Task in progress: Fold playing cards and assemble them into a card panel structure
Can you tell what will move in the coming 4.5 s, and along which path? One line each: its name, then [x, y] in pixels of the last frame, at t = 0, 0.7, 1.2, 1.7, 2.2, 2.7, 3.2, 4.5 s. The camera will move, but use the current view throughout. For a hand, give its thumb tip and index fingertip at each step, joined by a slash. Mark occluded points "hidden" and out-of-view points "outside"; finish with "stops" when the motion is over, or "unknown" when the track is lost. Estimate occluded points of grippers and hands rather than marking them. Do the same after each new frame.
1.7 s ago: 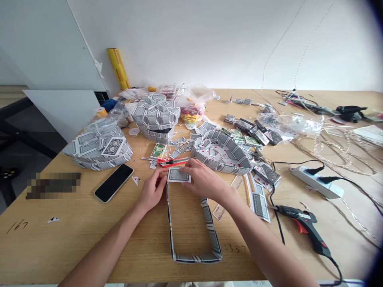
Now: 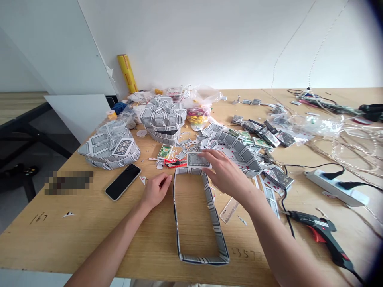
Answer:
rectangular playing-card frame: [198, 216] [197, 215] [197, 215] [193, 209] [195, 212] stops
grey-backed playing card: [198, 160] [205, 170] [210, 177] stops
red utility knife: [177, 163] [177, 163] [177, 163] [177, 163] [177, 163] [177, 163] [177, 163] [151, 159]
left hand: [172, 176]/[170, 184] [176, 183]/[170, 191] [178, 195]/[164, 202] [176, 187]/[163, 197] [179, 224]/[169, 197] [177, 222]/[173, 195] [164, 182]/[168, 175] [160, 170]/[155, 173]
right hand: [206, 167]/[196, 157] [212, 176]/[213, 175] [207, 192]/[219, 207] [203, 182]/[208, 194] [209, 212]/[209, 192] [203, 208]/[202, 188] [205, 192]/[205, 177] [205, 183]/[213, 187]

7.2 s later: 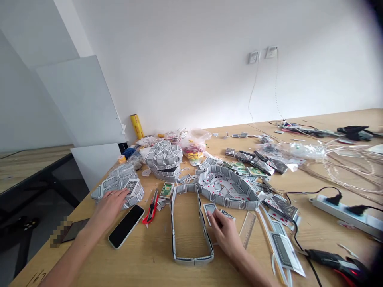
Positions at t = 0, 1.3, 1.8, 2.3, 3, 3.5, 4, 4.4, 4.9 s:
ornate black-backed playing card: [130, 187] hidden hidden [170, 282] [171, 281] [173, 275] stops

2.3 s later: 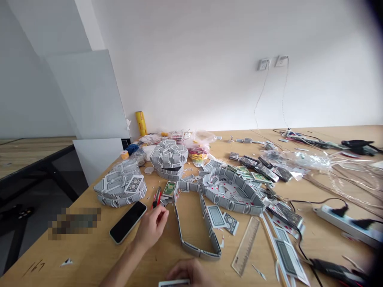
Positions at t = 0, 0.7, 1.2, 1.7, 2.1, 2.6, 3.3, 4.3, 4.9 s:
ornate black-backed playing card: [174, 283] [175, 280] [177, 274] stops
left hand: [168, 212]/[166, 220] [168, 216]/[160, 229] stops
right hand: outside/[169, 285] [172, 270]/[178, 237] [173, 266]/[171, 264] [174, 264]/[171, 263] [174, 265]/[171, 265] [174, 267]/[171, 266] [173, 266]/[171, 265] [174, 267]/[171, 265] [175, 269]/[171, 265]

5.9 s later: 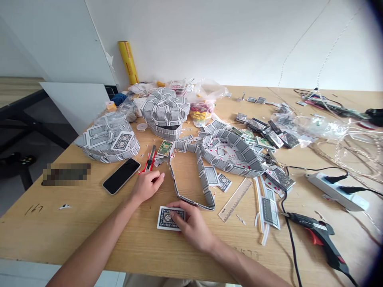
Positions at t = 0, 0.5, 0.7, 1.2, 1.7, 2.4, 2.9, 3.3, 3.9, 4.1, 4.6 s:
ornate black-backed playing card: [171, 218] [171, 221] [178, 234] [245, 205] [230, 196] [256, 210] [256, 214] [208, 198] [188, 183] [186, 184] [187, 186]
clear plastic ruler: [235, 199] [235, 199] [235, 199] [235, 199] [235, 199] [235, 210] [229, 223] [224, 236] stops
left hand: [163, 175]/[154, 185] [162, 173]/[154, 183] [162, 173]/[153, 183] [162, 175]/[154, 185] [200, 253]/[190, 264] [222, 226]/[224, 225] [210, 230]/[215, 229] [193, 210]/[192, 215] [178, 182]/[178, 179] stops
right hand: [170, 212]/[166, 209] [167, 214]/[163, 212] [179, 226]/[172, 228] [242, 211]/[238, 197] [231, 217]/[231, 193] [254, 210]/[260, 197] [255, 213]/[254, 200] [207, 195]/[209, 184] [188, 177]/[190, 179] [187, 179]/[189, 182] [206, 171]/[204, 170]

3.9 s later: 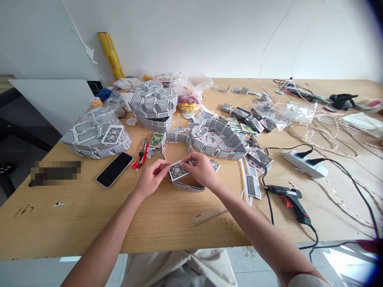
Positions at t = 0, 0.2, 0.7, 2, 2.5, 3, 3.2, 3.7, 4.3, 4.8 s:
ornate black-backed playing card: [180, 169] [178, 170] [179, 172] [174, 177] stops
ornate black-backed playing card: [113, 135] [113, 135] [113, 135] [113, 132] [127, 123] [199, 166] [197, 170] [197, 176] stops
left hand: [170, 168]/[171, 166] [171, 170]/[172, 167] [170, 169]/[172, 169] [170, 171]/[166, 174] [170, 170]/[168, 173] [168, 168]/[167, 170] stops
right hand: [179, 164]/[182, 165] [179, 166]/[181, 168] [195, 156]/[193, 155] [119, 129]/[124, 127] [136, 123]/[133, 112] [201, 164]/[203, 159] [198, 168]/[199, 163] [199, 175]/[201, 170] stops

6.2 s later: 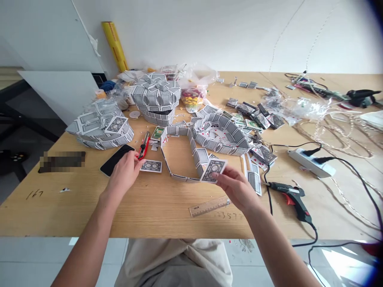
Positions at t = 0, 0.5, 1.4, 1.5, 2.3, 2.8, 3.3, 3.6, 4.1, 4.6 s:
ornate black-backed playing card: [214, 170] [207, 186] [171, 202] [163, 201] [161, 198] stops
clear plastic ruler: [214, 204] [211, 208] [120, 207] [129, 211] [148, 207] stops
left hand: [144, 159]/[140, 157] [210, 219]/[206, 207] [116, 226]/[115, 215] [128, 223]/[122, 203] [149, 216]/[151, 198] [151, 214]/[150, 192] [153, 215]/[151, 189] [153, 215]/[151, 189] [153, 215]/[152, 192] [153, 216]/[152, 194]
right hand: [212, 173]/[208, 169] [203, 189]/[207, 177] [170, 203]/[165, 194] [164, 203]/[157, 193] [159, 198]/[153, 193] stops

